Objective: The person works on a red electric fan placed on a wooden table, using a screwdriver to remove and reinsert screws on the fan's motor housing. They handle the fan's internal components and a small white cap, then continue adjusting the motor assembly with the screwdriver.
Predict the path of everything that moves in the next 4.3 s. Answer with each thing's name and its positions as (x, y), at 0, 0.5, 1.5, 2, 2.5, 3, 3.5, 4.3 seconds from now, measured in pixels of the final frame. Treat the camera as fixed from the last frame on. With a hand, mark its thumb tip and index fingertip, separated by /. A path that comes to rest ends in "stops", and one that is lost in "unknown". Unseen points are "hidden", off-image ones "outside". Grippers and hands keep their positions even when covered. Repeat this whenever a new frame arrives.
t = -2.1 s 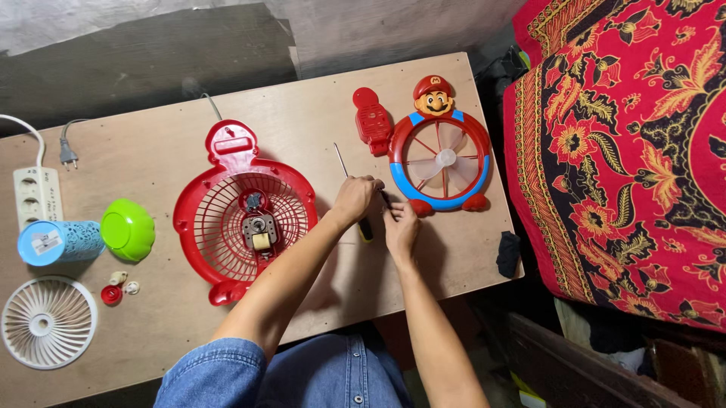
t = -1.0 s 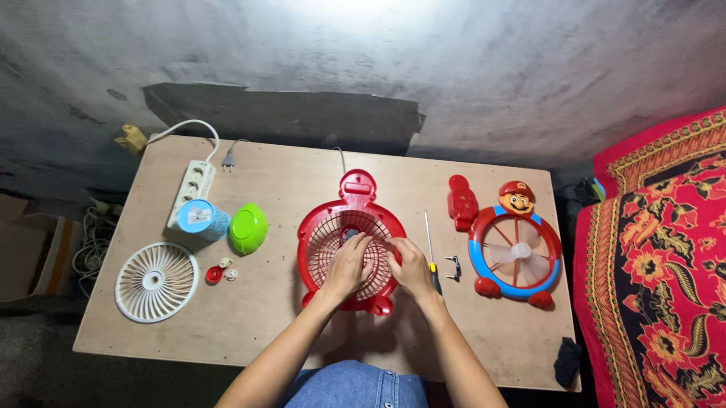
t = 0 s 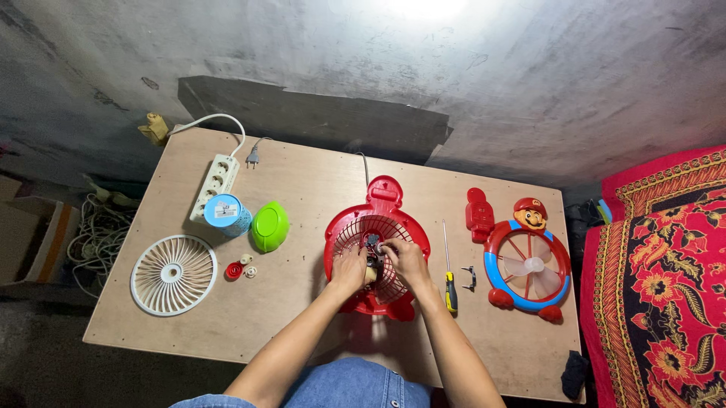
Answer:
metal rotor with shaft: (377, 252) (421, 246) (459, 257) (466, 255) (470, 242) stops
motor stator with coil: (371, 271) (371, 271) (371, 271) (371, 271) (371, 268) (372, 264) (375, 261) (364, 251)
left hand: (367, 280)/(362, 249) (419, 254)/(423, 237) (464, 273)/(467, 245) (467, 270)/(468, 241) (403, 253)/(400, 225) (371, 259)/(369, 234) (373, 254)/(365, 238) (358, 242)/(353, 227)
right hand: (383, 247)/(384, 243) (439, 247)/(437, 238) (475, 260)/(474, 256) (479, 260)/(480, 252) (418, 249)/(420, 237) (375, 283)/(377, 244) (376, 278)/(381, 241) (369, 255)/(372, 250)

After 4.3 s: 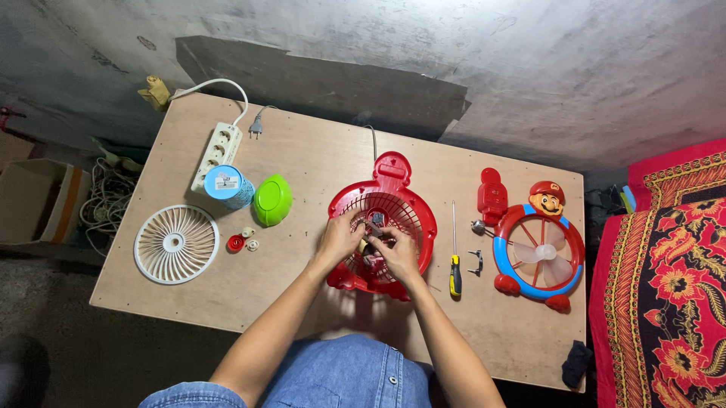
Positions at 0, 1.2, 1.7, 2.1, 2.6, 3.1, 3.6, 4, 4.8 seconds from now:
yellow and black screwdriver: (455, 260) (455, 260) (455, 260) (455, 260) (455, 260) (455, 260) (455, 260) (458, 240) (448, 239)
dark metal motor bracket: hidden (369, 245) (371, 240) (395, 227) (449, 240) (488, 260) (478, 259) (485, 253) (485, 253)
motor stator with coil: (368, 235) (349, 243) stops
left hand: (361, 226)/(357, 210) (325, 226)/(311, 202) (334, 230)/(324, 203) (377, 222)/(378, 206) (444, 238)/(444, 230) (480, 266)/(478, 241) (478, 265)/(474, 242) (464, 255)/(462, 230) (414, 209)/(427, 198)
right hand: (372, 240)/(376, 235) (378, 242)/(372, 230) (374, 246)/(376, 236) (400, 234)/(406, 225) (448, 252)/(459, 236) (494, 266)/(504, 259) (477, 258)/(484, 249) (451, 260)/(458, 257) (449, 242)/(451, 233)

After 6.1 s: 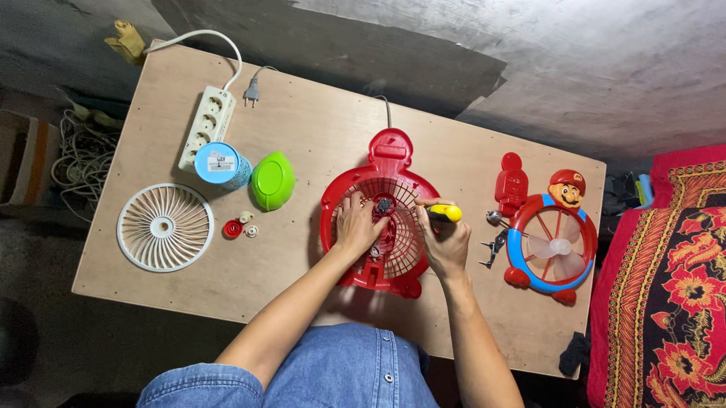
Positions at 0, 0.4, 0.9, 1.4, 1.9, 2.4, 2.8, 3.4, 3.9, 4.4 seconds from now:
yellow and black screwdriver: (441, 212) (434, 207) (422, 206) (399, 197) hidden hidden hidden (391, 219) (401, 213) (405, 216)
left hand: (385, 222)/(370, 207) (388, 226)/(375, 207) (390, 220)/(376, 205) (382, 214)/(380, 212) (383, 218)/(380, 214) (379, 222)/(381, 218) (378, 210)/(379, 206) (388, 221)/(399, 207) (396, 229)/(402, 199) (392, 208)/(394, 193)
right hand: (419, 209)/(425, 201) (415, 208)/(419, 201) (402, 208)/(407, 199) (382, 203)/(399, 179) (389, 207)/(392, 206) (380, 207)/(381, 199) (375, 221)/(365, 197) (392, 225)/(385, 189) (393, 213)/(401, 185) (389, 204)/(405, 198)

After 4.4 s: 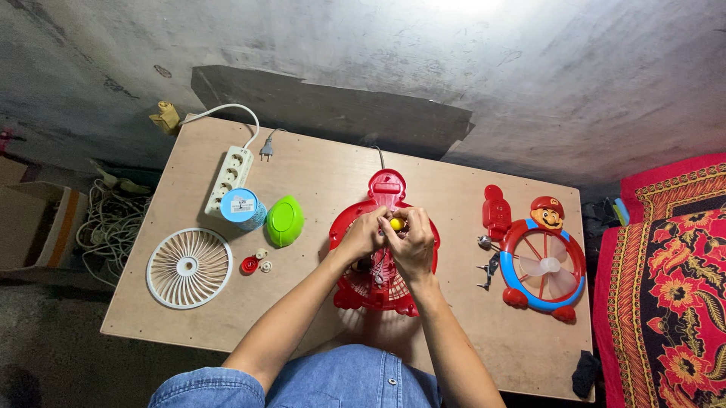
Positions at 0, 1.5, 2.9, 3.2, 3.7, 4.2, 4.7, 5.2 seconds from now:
yellow and black screwdriver: (396, 224) (392, 219) (399, 213) (397, 212) (423, 209) (424, 210) (431, 214) (410, 213)
left hand: (387, 230)/(388, 217) (390, 237)/(397, 222) (387, 230)/(391, 224) (387, 231)/(390, 225) (378, 241)/(376, 236) (377, 241)/(373, 241) (377, 239)/(374, 232) (334, 227)/(333, 221)
right hand: (382, 219)/(395, 213) (390, 231)/(390, 201) (391, 220)/(402, 202) (390, 221)/(400, 201) (412, 214)/(429, 198) (418, 215)/(435, 199) (426, 218)/(444, 203) (407, 220)/(427, 203)

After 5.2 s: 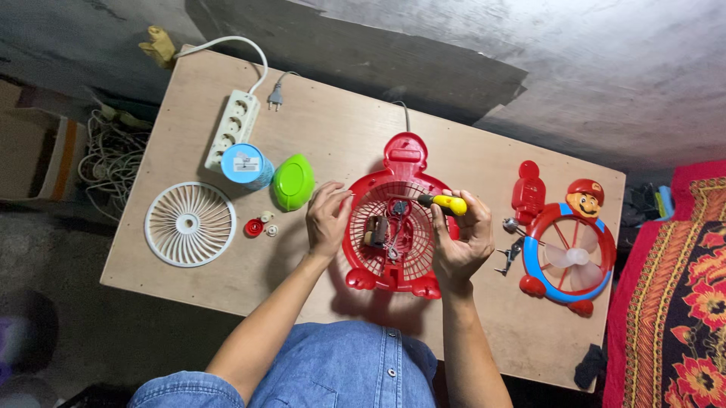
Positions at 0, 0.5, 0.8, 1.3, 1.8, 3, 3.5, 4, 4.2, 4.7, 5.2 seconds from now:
yellow and black screwdriver: (440, 202) (380, 197) (378, 199) (428, 207) (461, 199) (443, 191) (444, 186) (445, 188) (443, 188) (443, 191) (412, 179)
left hand: (349, 201)/(348, 194) (296, 190)/(294, 185) (295, 193)/(291, 181) (382, 205)/(395, 189) (408, 218)/(402, 202) (401, 226)/(399, 204) stops
right hand: (435, 209)/(462, 193) (380, 203)/(399, 184) (378, 206)/(399, 189) (430, 212)/(462, 196) (446, 199)/(463, 187) (429, 195)/(445, 184) (429, 189)/(448, 176) (430, 190)/(448, 179) (428, 191)/(447, 180) (428, 193)/(446, 182) (405, 180)/(431, 195)

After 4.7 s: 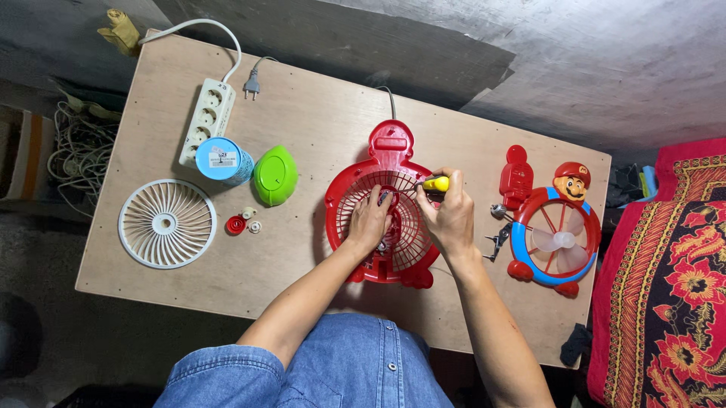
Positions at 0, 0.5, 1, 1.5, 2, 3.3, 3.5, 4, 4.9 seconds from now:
yellow and black screwdriver: (433, 184) (401, 171) (405, 173) (409, 175) (414, 177) (427, 187) (427, 187) (430, 184) (423, 186)
left hand: (388, 217)/(390, 192) (387, 216)/(386, 191) (386, 217)/(387, 193) (389, 217)/(386, 191) (399, 188)/(396, 191) (408, 190)/(413, 171) (409, 204)/(426, 169) (414, 200)/(421, 168) (409, 192)/(425, 175)
right hand: (418, 186)/(437, 175) (394, 174)/(421, 187) (394, 196)/(388, 180) (405, 185)/(403, 180) (401, 174)/(420, 161) (414, 178)/(429, 175) (420, 189)/(428, 163) (418, 180)/(432, 172) (418, 199)/(424, 169)

